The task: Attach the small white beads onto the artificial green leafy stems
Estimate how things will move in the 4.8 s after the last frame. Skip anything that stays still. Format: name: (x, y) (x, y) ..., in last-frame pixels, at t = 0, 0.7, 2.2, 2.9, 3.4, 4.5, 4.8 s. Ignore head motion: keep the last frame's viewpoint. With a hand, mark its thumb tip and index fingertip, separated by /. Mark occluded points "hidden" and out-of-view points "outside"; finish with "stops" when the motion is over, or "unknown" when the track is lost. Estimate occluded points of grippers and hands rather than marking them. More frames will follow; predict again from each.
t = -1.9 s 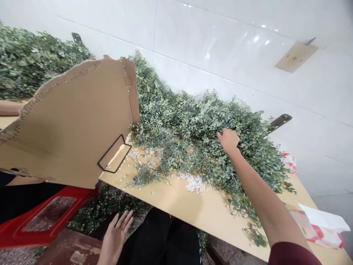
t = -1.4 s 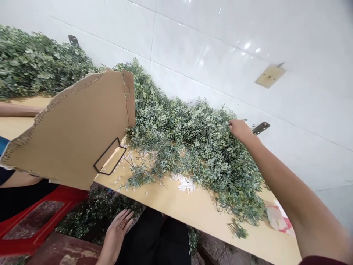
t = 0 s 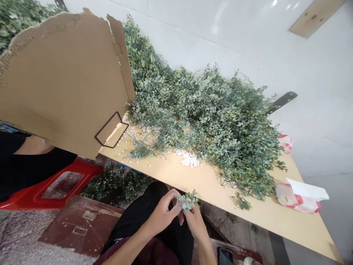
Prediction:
green leafy sprig: (188, 200) (184, 206) (183, 169) stops
left hand: (182, 203)/(181, 207) (179, 195)/(183, 197) (188, 163)/(186, 168) (189, 164)/(186, 170) stops
right hand: (180, 201)/(182, 219) (175, 205)/(175, 214) (194, 163)/(194, 158) (194, 164)/(192, 164) (192, 164)/(191, 164) (191, 165)/(191, 167) (191, 165)/(190, 167)

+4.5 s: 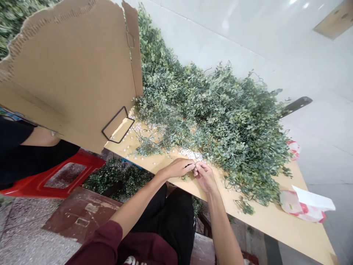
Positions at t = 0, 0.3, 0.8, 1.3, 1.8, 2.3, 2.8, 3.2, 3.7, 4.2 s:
green leafy sprig: (189, 170) (189, 170) (190, 170) (190, 171) (190, 171) (190, 169) (190, 169) (191, 167) (182, 161) (177, 169)
left hand: (195, 165)/(193, 172) (195, 166)/(193, 172) (196, 164)/(192, 171) (195, 166)/(191, 172) (193, 168)/(189, 172) (193, 166)/(190, 172) (193, 165)/(190, 171) (192, 165)/(189, 170) (184, 162)/(186, 159) (177, 170)/(181, 165)
right hand: (198, 166)/(197, 168) (198, 166)/(196, 168) (199, 165)/(198, 167) (198, 166)/(197, 169) (197, 166)/(197, 169) (196, 165)/(196, 168) (197, 165)/(196, 168) (196, 165)/(194, 167) (197, 166)/(193, 162) (192, 169)/(192, 171)

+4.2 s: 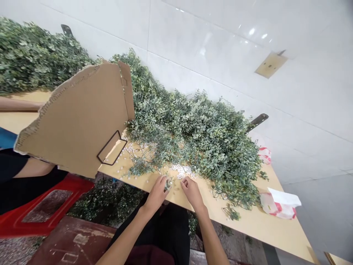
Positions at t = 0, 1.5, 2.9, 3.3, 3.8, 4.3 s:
green leafy sprig: (168, 185) (175, 187) stops
left hand: (168, 186)/(171, 180) (172, 185)/(176, 187) (172, 186)/(177, 186) (174, 186)/(178, 186) (176, 187)/(179, 186) (177, 187)/(177, 188)

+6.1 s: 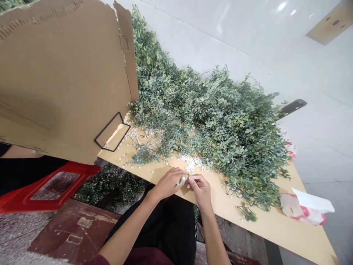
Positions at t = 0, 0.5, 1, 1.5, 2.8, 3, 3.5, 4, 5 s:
green leafy sprig: (183, 180) (183, 180) (182, 180) (182, 180) (182, 181) (180, 179) (177, 175) stops
left hand: (188, 178)/(185, 184) (188, 179)/(185, 184) (188, 179)/(185, 184) (188, 179)/(187, 184) (180, 182)/(190, 176) (182, 179)/(188, 174) (185, 176)/(187, 174) (186, 179)/(183, 182) (184, 179)/(182, 184)
right hand: (190, 179)/(189, 179) (190, 179)/(189, 179) (190, 179)/(188, 180) (191, 178)/(189, 180) (201, 173)/(200, 176) (206, 174)/(204, 177) (198, 181)/(195, 179) (194, 183)/(191, 180) (189, 179)/(185, 180)

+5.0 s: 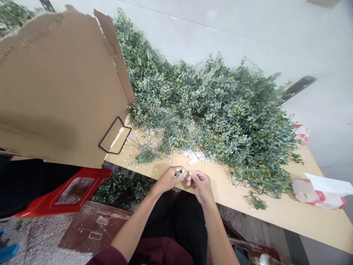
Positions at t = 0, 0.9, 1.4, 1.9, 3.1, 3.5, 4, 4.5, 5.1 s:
green leafy sprig: (179, 173) (179, 175) (179, 175) (179, 175) (179, 172) (178, 173) (169, 200) hidden hidden
left hand: (186, 173)/(184, 179) (186, 174)/(186, 180) (188, 176)/(187, 181) (188, 176)/(188, 181) (186, 174)/(183, 177) (186, 175)/(186, 175) (170, 162)/(176, 182) (181, 167)/(182, 176) (185, 171)/(183, 179)
right hand: (191, 173)/(188, 174) (190, 174)/(189, 177) (190, 175)/(191, 179) (189, 175)/(190, 179) (188, 176)/(183, 173) (190, 177)/(188, 177) (182, 193)/(181, 194) (155, 252)/(150, 226) (296, 137)/(289, 128)

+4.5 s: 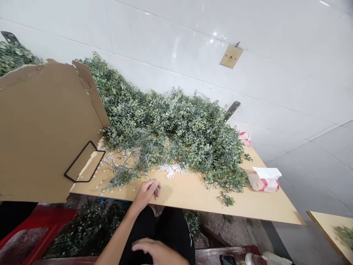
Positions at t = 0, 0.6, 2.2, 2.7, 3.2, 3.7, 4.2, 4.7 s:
green leafy sprig: hidden hidden (198, 139) (179, 185) (187, 199) (193, 190) (189, 211) (181, 214)
left hand: (158, 181)/(160, 189) (162, 184)/(161, 192) (162, 183)/(163, 189) (178, 215)/(162, 181) (169, 180)/(166, 176) (180, 147)/(170, 133) (180, 213)/(178, 207) (178, 226)/(179, 221)
right hand: outside/(128, 254) (238, 141)/(233, 135) (198, 146)/(197, 144) (183, 185)/(182, 182) (191, 196)/(190, 193) (197, 194)/(195, 190) (188, 203)/(185, 194) (178, 206)/(176, 194)

